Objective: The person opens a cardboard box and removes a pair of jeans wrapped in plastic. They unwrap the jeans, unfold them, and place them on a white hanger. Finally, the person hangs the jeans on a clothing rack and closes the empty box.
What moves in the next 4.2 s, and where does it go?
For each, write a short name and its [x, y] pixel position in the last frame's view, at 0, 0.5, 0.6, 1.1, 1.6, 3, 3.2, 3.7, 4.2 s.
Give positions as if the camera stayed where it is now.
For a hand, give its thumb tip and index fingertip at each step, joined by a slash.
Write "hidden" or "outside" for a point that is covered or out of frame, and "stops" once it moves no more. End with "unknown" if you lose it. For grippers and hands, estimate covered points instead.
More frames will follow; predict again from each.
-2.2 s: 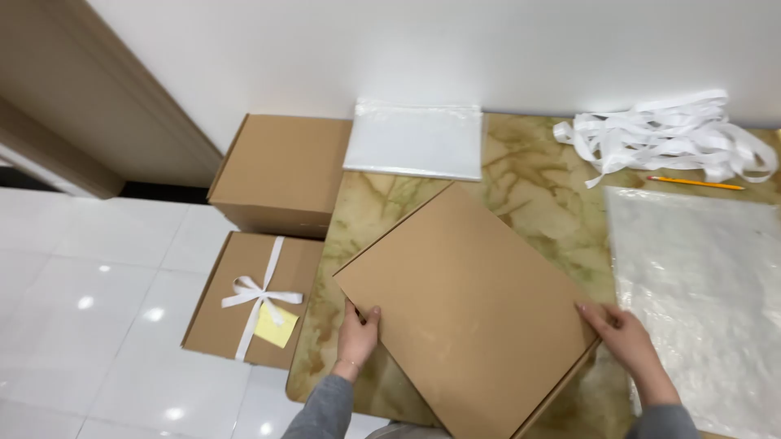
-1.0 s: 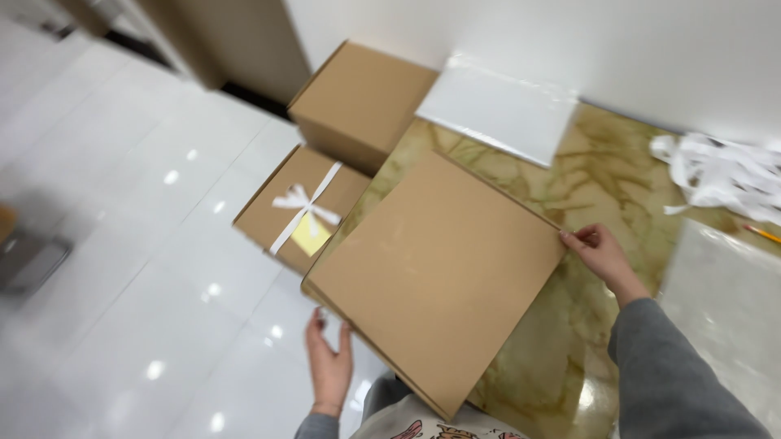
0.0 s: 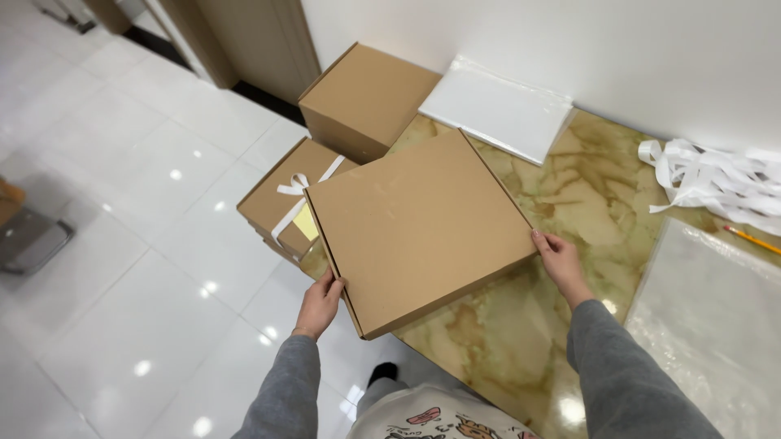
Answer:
brown cardboard mailer box: [419, 232] [452, 257] [462, 261] [471, 253] [466, 250] [499, 188] [508, 179] [499, 205] [489, 196]
left hand: [345, 277]/[335, 263] [355, 252]/[367, 238] [365, 240]/[369, 222] [365, 247]/[359, 241] [360, 235]/[355, 235] [455, 82]/[454, 37] [459, 109]/[455, 77] [410, 176]/[426, 149] [377, 220]/[397, 182]
right hand: [532, 230]/[535, 232] [564, 329]/[564, 333] [559, 349]/[556, 352] [546, 361]/[538, 368] [541, 357]/[533, 369] [697, 170]/[684, 162] [681, 142]/[680, 141] [587, 217]/[607, 211] [508, 291]/[552, 286]

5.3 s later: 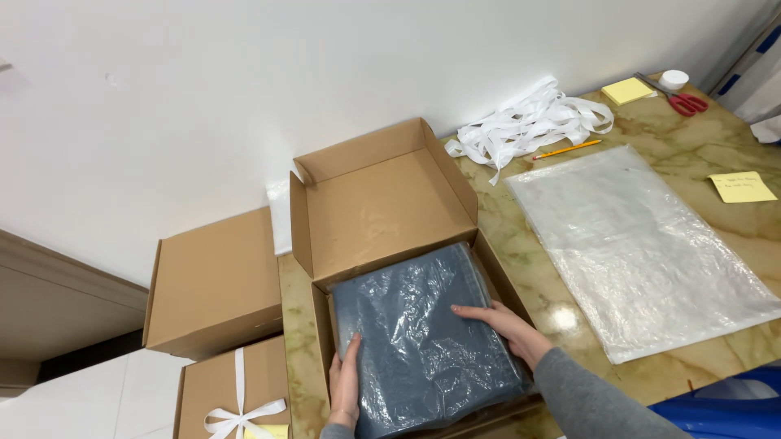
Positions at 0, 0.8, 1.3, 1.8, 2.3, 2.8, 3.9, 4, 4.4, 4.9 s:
folded blue jeans: [427, 341] [657, 226] [706, 221] [624, 228] [612, 225] [609, 215] stops
clear plastic zip bag: [427, 341] [668, 219] [693, 219] [618, 240] [606, 240] [604, 233] [618, 239] [621, 242] [625, 251] [624, 252]
left hand: [360, 335]/[336, 349] [512, 263]/[509, 246] [600, 176]/[612, 184] [564, 225]/[570, 221] [581, 211]/[532, 227] [566, 215]/[532, 218] [595, 320]/[576, 316] [600, 331]/[598, 335] [598, 354]/[609, 368] [600, 359]/[601, 369]
right hand: [453, 311]/[492, 304] [732, 293]/[772, 289] outside/[767, 229] [719, 222]/[698, 227] [675, 239]/[668, 230] [675, 213]/[665, 217] [751, 245]/[750, 235] [769, 267]/[767, 255] [754, 308]/[726, 306] [736, 308]/[728, 316]

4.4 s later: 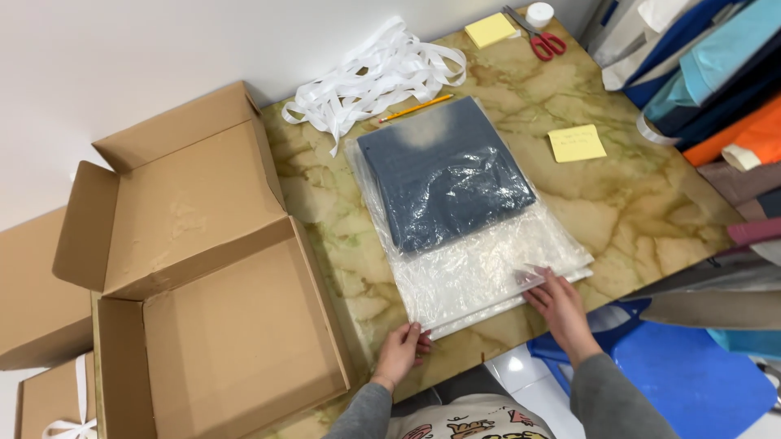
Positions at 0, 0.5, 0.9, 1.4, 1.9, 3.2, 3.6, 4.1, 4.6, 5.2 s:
folded blue jeans: [444, 174] [444, 174] [444, 174] [444, 174] [444, 174] [444, 174] [448, 175] [448, 181] [476, 239] [465, 244]
left hand: [418, 323]/[429, 334] [420, 327]/[426, 334] [422, 333]/[427, 340] [421, 331]/[423, 343] [417, 334]/[420, 344] [491, 291]/[490, 278] [422, 152]/[413, 134] [422, 147]/[407, 131] [438, 156]/[410, 137] [434, 171]/[409, 132]
right hand: [548, 271]/[534, 267] [536, 270]/[541, 273] [418, 325]/[428, 339] [453, 309]/[455, 333] [576, 257]/[576, 278] [489, 229]/[496, 231] [482, 200]/[485, 222] [482, 205]/[497, 216] [529, 275]/[544, 274] [528, 324]/[531, 318]

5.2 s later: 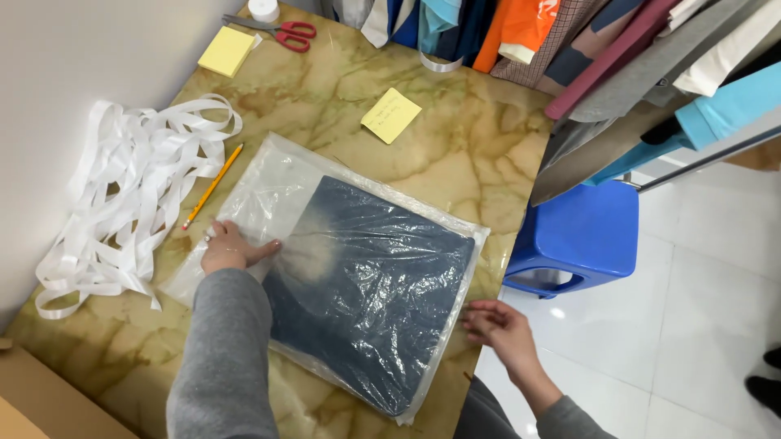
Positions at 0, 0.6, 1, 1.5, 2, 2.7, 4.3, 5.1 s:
folded blue jeans: [366, 290] [364, 291] [368, 290] [409, 314] [444, 332] [432, 322] hidden [447, 269]
clear plastic zip bag: [336, 274] [336, 274] [336, 274] [347, 275] [352, 277] [344, 278] stops
left hand: [281, 243]/[223, 221] [287, 245]/[229, 221] [287, 244]/[231, 223] [290, 241]/[231, 221] [295, 242]/[239, 224] [308, 240]/[262, 207] [384, 199]/[344, 168] [340, 294]/[345, 280]
right hand: [472, 319]/[469, 309] [428, 316]/[433, 317] [418, 307]/[432, 291] [472, 328]/[475, 312] [521, 342]/[516, 324] [505, 282]/[496, 302] unknown

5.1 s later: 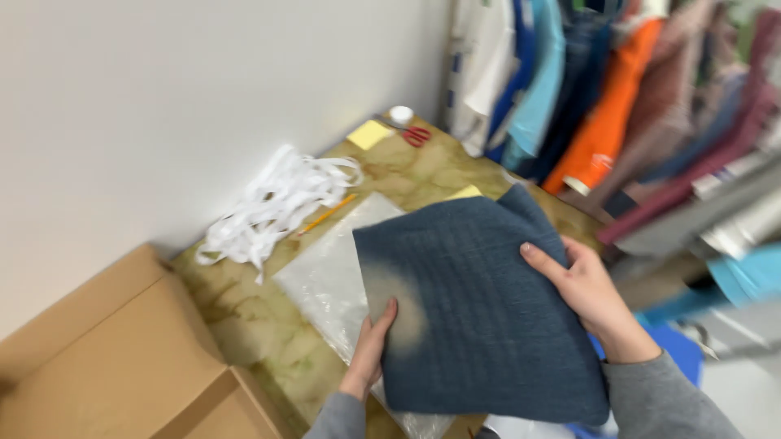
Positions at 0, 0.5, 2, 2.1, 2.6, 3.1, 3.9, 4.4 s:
folded blue jeans: [476, 311] [407, 294] [383, 273] stops
clear plastic zip bag: [342, 274] [342, 274] [376, 264] [375, 262] [385, 266] [390, 274] [397, 278] [408, 288]
left hand: [392, 300]/[396, 300] [356, 316]/[348, 328] [295, 272]/[292, 276] [291, 268]/[288, 272] [281, 280]/[279, 281] [286, 274]/[287, 282] [384, 389]/[385, 389] [414, 409]/[422, 426]
right hand: [525, 251]/[521, 245] [428, 242]/[428, 233] [381, 208]/[385, 204] [377, 204]/[383, 202] [376, 193]/[382, 194] [380, 182]/[389, 190] [498, 276]/[499, 275] [503, 290]/[517, 294]

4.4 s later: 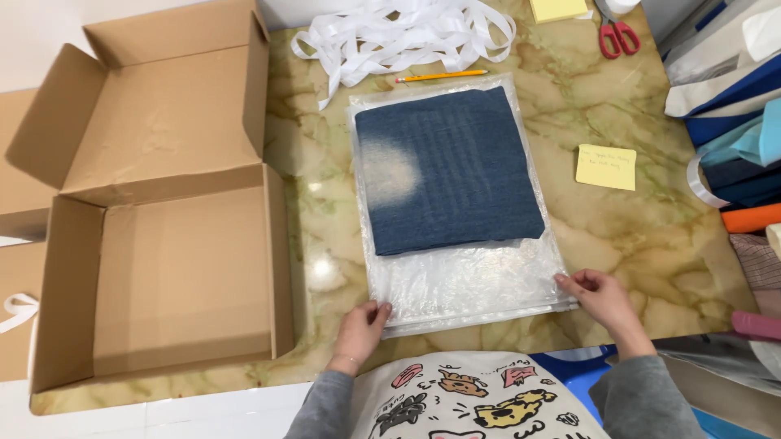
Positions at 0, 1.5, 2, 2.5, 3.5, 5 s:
clear plastic zip bag: [458, 205] [445, 210] [446, 210] [448, 207] [442, 210] [450, 217]
left hand: [388, 306]/[386, 321] [560, 305]/[558, 285] [562, 290]/[557, 290] [556, 292]/[543, 289] [442, 317]/[436, 311] [402, 167]/[375, 185]
right hand: [555, 277]/[567, 290] [575, 289]/[571, 278] [560, 289]/[557, 282] [564, 293]/[560, 289] [555, 286]/[559, 283] [490, 172]/[508, 192]

